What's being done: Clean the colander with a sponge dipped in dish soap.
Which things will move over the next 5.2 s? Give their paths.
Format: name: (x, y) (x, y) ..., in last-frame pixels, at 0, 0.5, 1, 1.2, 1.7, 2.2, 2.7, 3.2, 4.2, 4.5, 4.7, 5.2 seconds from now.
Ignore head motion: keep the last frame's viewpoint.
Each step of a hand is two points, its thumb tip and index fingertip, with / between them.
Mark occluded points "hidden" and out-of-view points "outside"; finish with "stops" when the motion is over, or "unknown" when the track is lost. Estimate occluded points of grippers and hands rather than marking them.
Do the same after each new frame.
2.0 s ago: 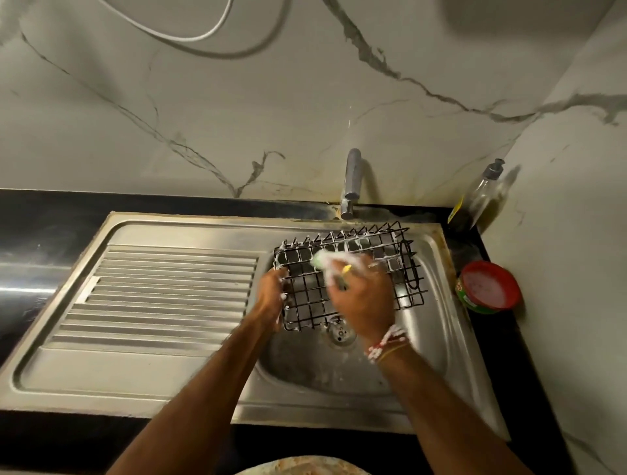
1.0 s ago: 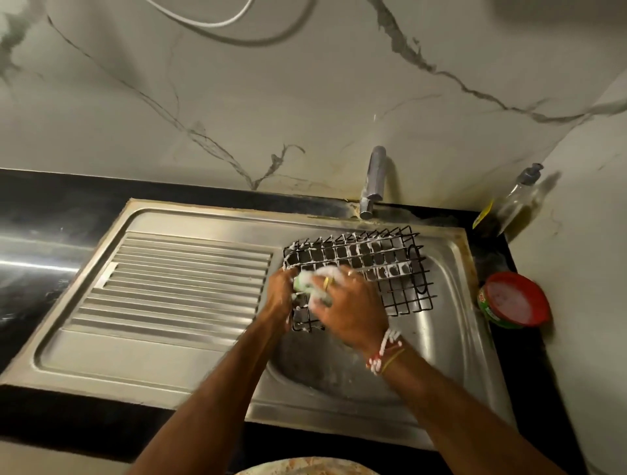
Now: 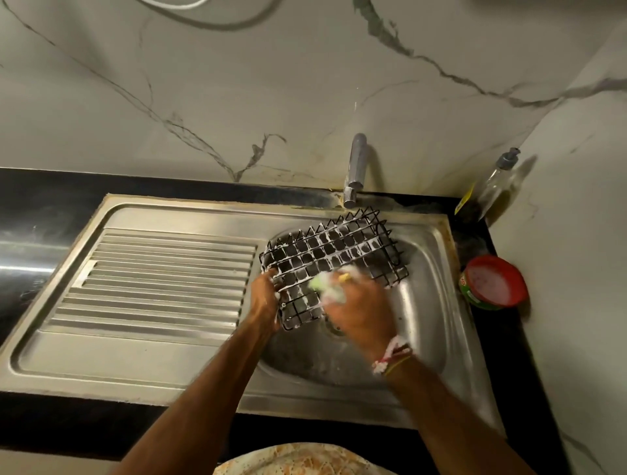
black wire basket colander: (333, 266) (335, 265) (318, 278) (318, 277) (310, 280) (311, 285) (314, 278) (309, 280) (323, 278) (337, 275) (357, 276) (345, 280)
green sponge: (328, 284) (318, 292) (385, 268) (347, 283) (355, 249) (355, 243) (376, 214) (331, 227) (398, 231) (386, 213) (380, 214) (334, 233)
left hand: (273, 271)/(290, 273) (280, 272)/(288, 272) (263, 285)/(280, 298) (261, 288)/(284, 294) (265, 294)/(285, 319) (264, 287)/(264, 289) (265, 286)/(269, 277) (270, 278)/(274, 267) (271, 273)/(274, 267) (288, 309)/(286, 294) (271, 291)/(284, 259) (311, 226)/(327, 239)
right hand: (328, 292)/(325, 278) (315, 301)/(319, 287) (378, 271)/(384, 261) (341, 288)/(341, 275) (346, 259)/(349, 243) (348, 252)/(348, 240) (372, 214)/(380, 205) (326, 228)/(330, 227) (392, 221)/(380, 223) (378, 199)/(365, 207) (374, 199)/(364, 212) (342, 239)/(328, 227)

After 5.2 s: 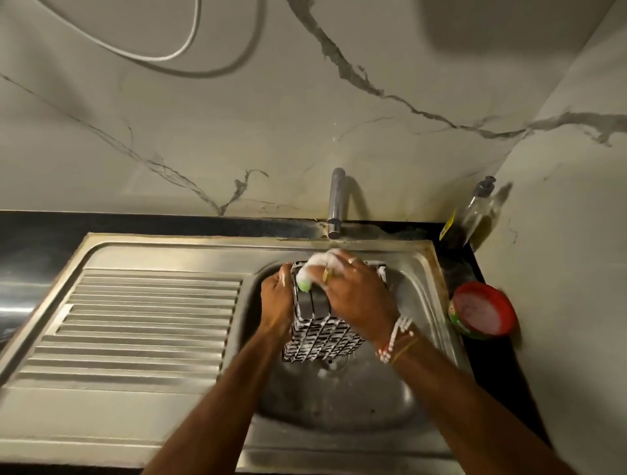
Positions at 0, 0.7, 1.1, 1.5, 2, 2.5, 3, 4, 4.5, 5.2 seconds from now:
black wire basket colander: (328, 318) (312, 322) (316, 312) (328, 327) (334, 320) (322, 319) (323, 313) (301, 303) (301, 307) (304, 292)
green sponge: (313, 271) (307, 271) (353, 302) (377, 298) (365, 318) (311, 272) (294, 264) (296, 326) (309, 251) (314, 330)
left hand: (292, 263)/(308, 276) (268, 274)/(290, 282) (266, 277)/(285, 285) (295, 286)/(289, 318) (298, 294)/(280, 269) (287, 305)/(270, 276) (288, 296)/(277, 265) (273, 289)/(261, 265) (286, 285)/(263, 251) (282, 281)/(256, 252)
right hand: (322, 278)/(308, 266) (317, 276)/(304, 264) (362, 304)/(345, 290) (370, 296)/(360, 291) (363, 315)/(354, 301) (316, 273)/(314, 260) (303, 273)/(294, 261) (310, 331)/(293, 325) (314, 263)/(314, 265) (332, 358)/(324, 344)

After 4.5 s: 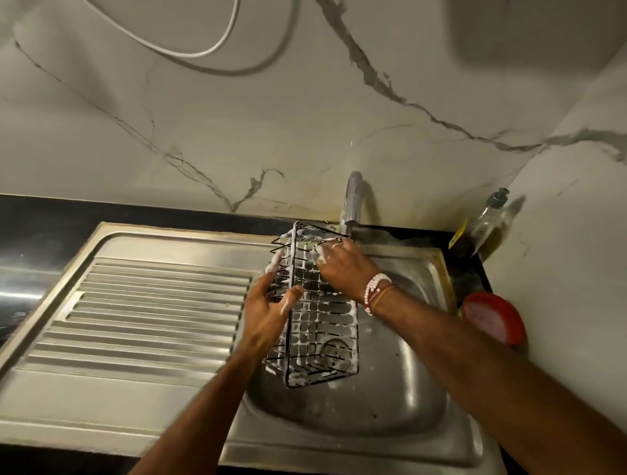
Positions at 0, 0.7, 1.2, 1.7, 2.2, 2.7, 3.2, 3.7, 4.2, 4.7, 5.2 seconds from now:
black wire basket colander: (315, 306) (319, 291) (319, 306) (337, 324) (334, 336) (324, 329) (327, 329) (312, 311) (324, 309) (310, 301) (323, 324)
green sponge: (323, 252) (324, 330) (296, 383) (299, 261) (300, 274) (320, 257) (294, 301) (294, 340) (295, 384) (318, 318) (339, 260)
left hand: (302, 283)/(280, 249) (299, 278)/(273, 249) (289, 295)/(276, 268) (296, 303)/(298, 285) (301, 313)/(294, 290) (288, 298)/(273, 283) (288, 299)/(291, 294) (284, 299)/(274, 280) (299, 294)/(285, 263) (284, 288)/(271, 269) (293, 298)/(282, 279)
right hand: (329, 263)/(327, 266) (341, 359)/(334, 344) (289, 355)/(288, 354) (299, 260)/(308, 243) (302, 270)/(305, 258) (314, 262)/(321, 252) (290, 314)/(292, 311) (332, 344)/(328, 339) (295, 361)/(299, 359) (347, 345)/(342, 344) (347, 258)/(342, 259)

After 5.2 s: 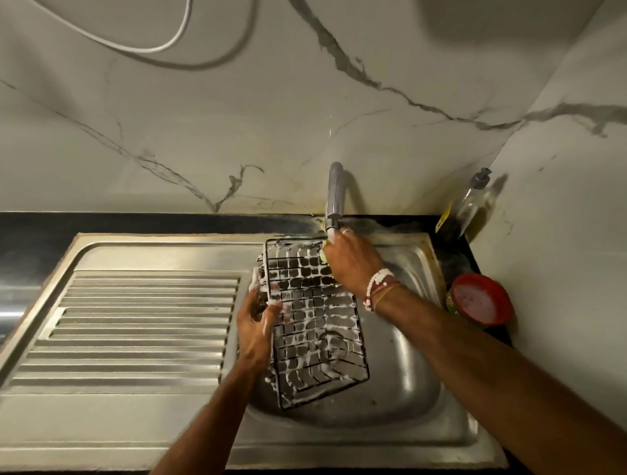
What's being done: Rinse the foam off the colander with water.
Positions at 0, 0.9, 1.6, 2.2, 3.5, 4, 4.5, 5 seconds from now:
black wire basket colander: (313, 320) (344, 327) (327, 325) (320, 311) (298, 312) (301, 306) (291, 303) (312, 292)
green sponge: (324, 255) (479, 280) (477, 299) stops
chrome tap handle: (332, 224) (332, 224) (341, 223) (320, 219) stops
left hand: (280, 297)/(269, 279) (313, 302)/(298, 279) (308, 297)/(279, 275) (293, 289)/(277, 271) (311, 289)/(283, 247) (304, 286)/(276, 242) (288, 292)/(254, 244) (275, 249)/(264, 236)
right hand: (332, 251)/(328, 253) (479, 288)/(482, 280) (347, 227)/(347, 214) (322, 231)/(318, 221) (318, 243)/(304, 233) (322, 245)/(321, 247) (314, 248)/(311, 251) (318, 226)/(307, 229)

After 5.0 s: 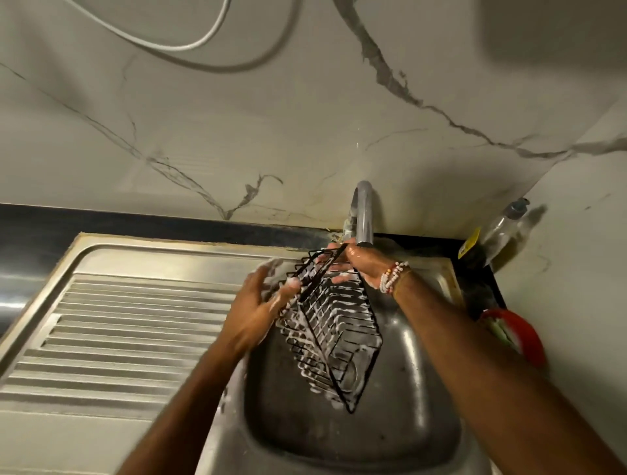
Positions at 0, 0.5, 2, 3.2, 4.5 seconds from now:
black wire basket colander: (331, 323) (329, 327) (334, 323) (299, 294) (296, 312)
left hand: (299, 279)/(282, 257) (320, 282)/(307, 255) (319, 288)/(303, 261) (250, 265)/(248, 244) (248, 320)/(230, 299)
right hand: (339, 248)/(327, 250) (324, 272)/(314, 271) (328, 251)/(314, 237) (361, 268)/(354, 259) (355, 246)/(341, 252)

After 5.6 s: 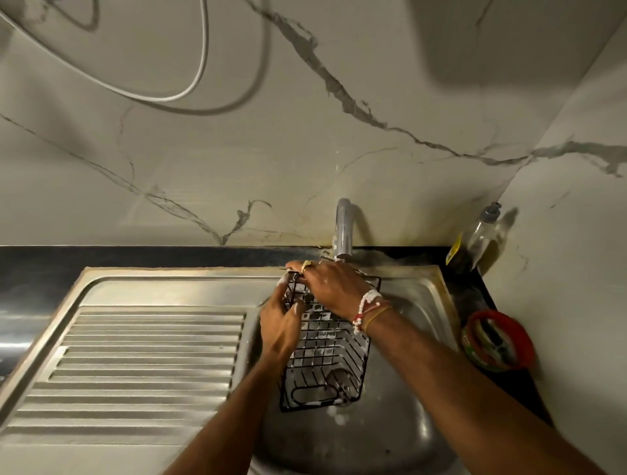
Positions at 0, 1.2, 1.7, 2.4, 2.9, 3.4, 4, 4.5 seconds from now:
black wire basket colander: (328, 345) (346, 340) (374, 331) (382, 332) (370, 333) (374, 329) (370, 353) (364, 359)
left hand: (305, 291)/(290, 266) (310, 276)/(312, 262) (352, 269)/(356, 281) (359, 297)/(350, 297) (341, 264)/(333, 274) (350, 268)/(347, 279) (363, 278)/(364, 287) (373, 294)/(384, 273)
right hand: (303, 273)/(287, 257) (348, 296)/(350, 275) (322, 314)/(361, 274) (332, 326)/(363, 286) (314, 327)/(362, 294) (324, 323)/(365, 283) (358, 314)/(385, 289) (358, 290)/(375, 274)

